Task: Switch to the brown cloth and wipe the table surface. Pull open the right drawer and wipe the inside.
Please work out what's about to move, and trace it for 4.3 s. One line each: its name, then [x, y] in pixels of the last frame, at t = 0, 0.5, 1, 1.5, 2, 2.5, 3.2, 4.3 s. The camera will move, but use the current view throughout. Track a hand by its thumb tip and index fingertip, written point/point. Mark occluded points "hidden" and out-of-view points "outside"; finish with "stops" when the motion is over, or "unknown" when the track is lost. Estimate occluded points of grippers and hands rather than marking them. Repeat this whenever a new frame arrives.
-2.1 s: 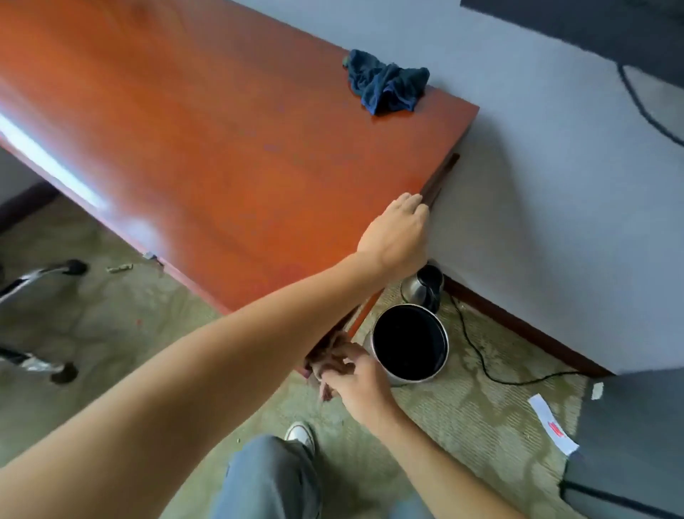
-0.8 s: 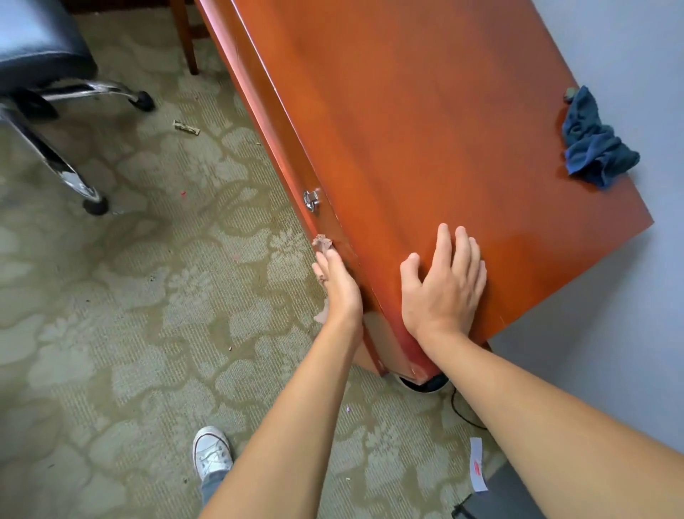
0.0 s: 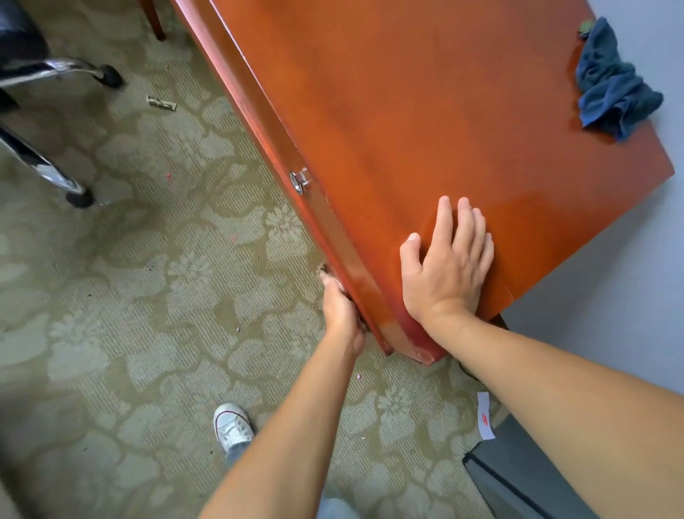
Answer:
brown cloth: [329, 278] [276, 169] [293, 211] [190, 29] outside [291, 173] [356, 293] [225, 255]
wooden drawer with metal pull: [312, 193] [312, 193] [312, 193] [312, 193] [312, 193] [312, 193] [308, 186] [242, 193]
left hand: [323, 265]/[354, 279] [285, 170]/[304, 172] [277, 197]/[305, 201] [208, 42]/[216, 48] outside [289, 169]/[297, 181] [303, 184]/[286, 186] [158, 182]/[139, 176]
right hand: [419, 236]/[451, 200] [419, 235]/[450, 200] [421, 237]/[451, 202] [421, 241]/[452, 205] [416, 243]/[445, 217] [333, 232]/[348, 210] [358, 309]/[373, 310] [209, 243]/[238, 275]

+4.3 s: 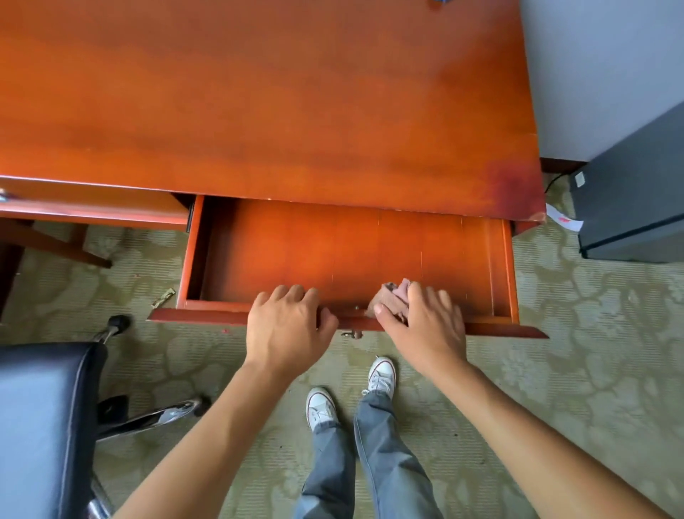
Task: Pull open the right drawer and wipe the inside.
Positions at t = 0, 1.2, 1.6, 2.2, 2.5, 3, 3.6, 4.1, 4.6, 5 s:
brown cloth: [389, 300] [235, 253] [242, 274] [200, 341] [222, 196] [202, 372] [224, 376] [379, 378] [417, 380] [481, 360]
wooden drawer with metal pull: [351, 262] [339, 296] stops
left hand: [319, 308]/[305, 318] [190, 354]/[169, 304] [201, 350]/[164, 298] [170, 342]/[165, 293] [170, 343]/[166, 296] [176, 328]/[173, 296] [202, 339]/[171, 297] [350, 338]/[360, 298] [375, 332]/[380, 291] [364, 325]/[364, 281]
right hand: [379, 303]/[404, 301] [236, 275]/[234, 261] [250, 287]/[242, 275] [190, 364]/[196, 352] [226, 201]/[213, 192] [193, 375]/[206, 377] [231, 373]/[240, 379] [399, 375]/[407, 379] [409, 384]/[400, 378] [492, 349]/[486, 354]

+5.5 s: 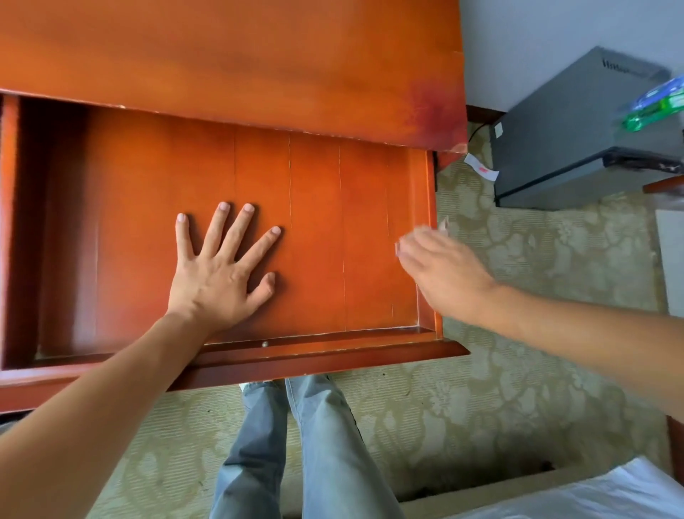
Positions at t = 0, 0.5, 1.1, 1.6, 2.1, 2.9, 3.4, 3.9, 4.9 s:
brown cloth: [411, 246] [358, 175] [284, 149] [226, 137] [168, 269] [255, 264] [267, 306] [268, 304] [192, 182]
left hand: [272, 271]/[271, 223] [270, 270]/[266, 220] [153, 233]/[148, 237] [141, 241]/[131, 244] [118, 247]/[106, 210] [166, 253]/[156, 209] [200, 259]/[181, 211] [199, 259]/[180, 212] [196, 260]/[182, 219]
right hand: [426, 271]/[406, 247] [357, 178]/[363, 167] [290, 159]/[285, 139] [233, 146]/[227, 133] [184, 279]/[187, 296] [267, 285]/[246, 278] [285, 320]/[259, 316] [266, 330]/[270, 314] [186, 213]/[181, 191]

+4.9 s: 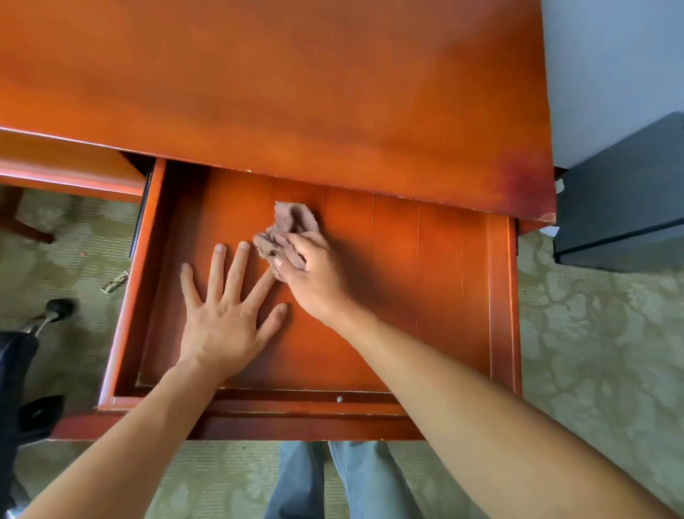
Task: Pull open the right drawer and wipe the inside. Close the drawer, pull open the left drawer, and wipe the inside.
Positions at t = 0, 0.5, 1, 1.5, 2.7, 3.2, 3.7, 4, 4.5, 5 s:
brown cloth: [286, 233] [463, 365] [442, 404] [442, 215] hidden hidden [49, 244] [33, 231] [180, 212] outside
wooden drawer with metal pull: [326, 302] [326, 302] [338, 308] [354, 225] [347, 205] stops
left hand: [280, 306]/[270, 265] [285, 326]/[266, 281] [244, 416]/[268, 352] [293, 275]/[281, 165] [225, 171]/[228, 171] [49, 288]/[55, 307] [59, 216]/[81, 217] [16, 239]/[29, 222] [172, 199]/[187, 208] outside
right hand: [278, 262]/[275, 241] [464, 384]/[446, 361] [417, 425]/[431, 410] [474, 233]/[461, 198] [414, 167]/[397, 167] [348, 389]/[339, 406] [30, 190]/[16, 202] [54, 41]/[82, 15] [63, 43]/outside [55, 41]/outside

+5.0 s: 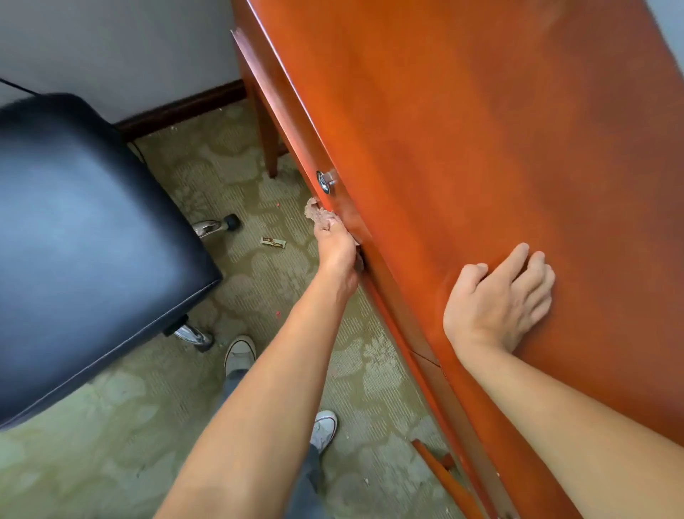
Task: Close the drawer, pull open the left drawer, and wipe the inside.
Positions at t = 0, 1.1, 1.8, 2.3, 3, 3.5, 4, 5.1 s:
brown cloth: [324, 219] [232, 46] outside outside [268, 76] [280, 100] [298, 170] [346, 247]
left hand: [328, 220]/[336, 222] [233, 29]/[254, 50] outside/[242, 4] outside/[250, 1] [283, 50]/[304, 79] [299, 101]/[318, 98] [327, 185]/[332, 166] [371, 252]/[360, 239]
right hand: [487, 269]/[531, 251] [353, 98]/[390, 60] [356, 96]/[393, 57] [357, 99]/[394, 57] [358, 98]/[393, 58] [354, 95]/[390, 57] stops

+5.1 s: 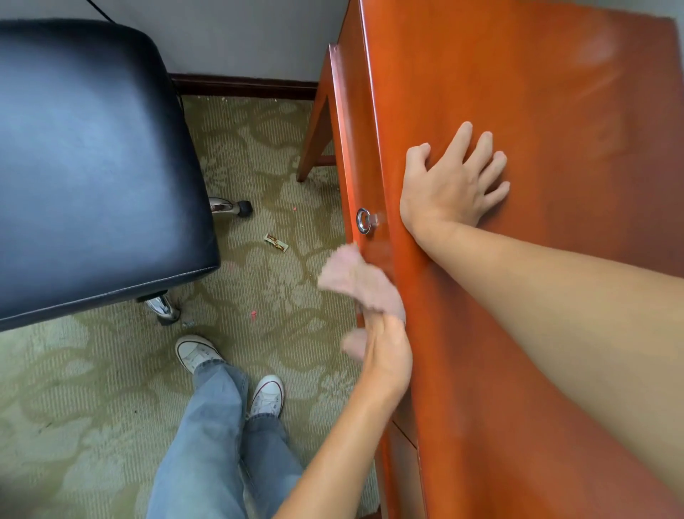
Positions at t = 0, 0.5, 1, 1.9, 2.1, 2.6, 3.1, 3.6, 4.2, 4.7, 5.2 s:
brown cloth: [361, 287] [351, 235] [374, 384] [356, 225] [355, 218] [221, 219] [249, 240] [155, 242] [246, 245] [244, 265] [199, 100]
wooden drawer with metal pull: [374, 222] [374, 222] [374, 222] [374, 222] [375, 220] [328, 240] [295, 257] [274, 259] [273, 249] stops
left hand: [385, 301]/[376, 283] [368, 242]/[359, 230] [400, 397]/[398, 385] [353, 234]/[364, 229] [346, 229]/[365, 233] [213, 238]/[214, 247] [263, 265]/[278, 238] [190, 268]/[184, 230] [264, 251]/[252, 194] [91, 169]/[49, 101] [84, 168]/[59, 116]
right hand: [430, 149]/[473, 126] [429, 148]/[473, 128] [430, 148]/[473, 129] [428, 151]/[471, 129] [428, 150]/[471, 129] [425, 151]/[470, 131] [427, 149]/[468, 131] [427, 146]/[469, 129] [314, 235]/[299, 208] [193, 274]/[231, 224] [119, 99]/[173, 74]

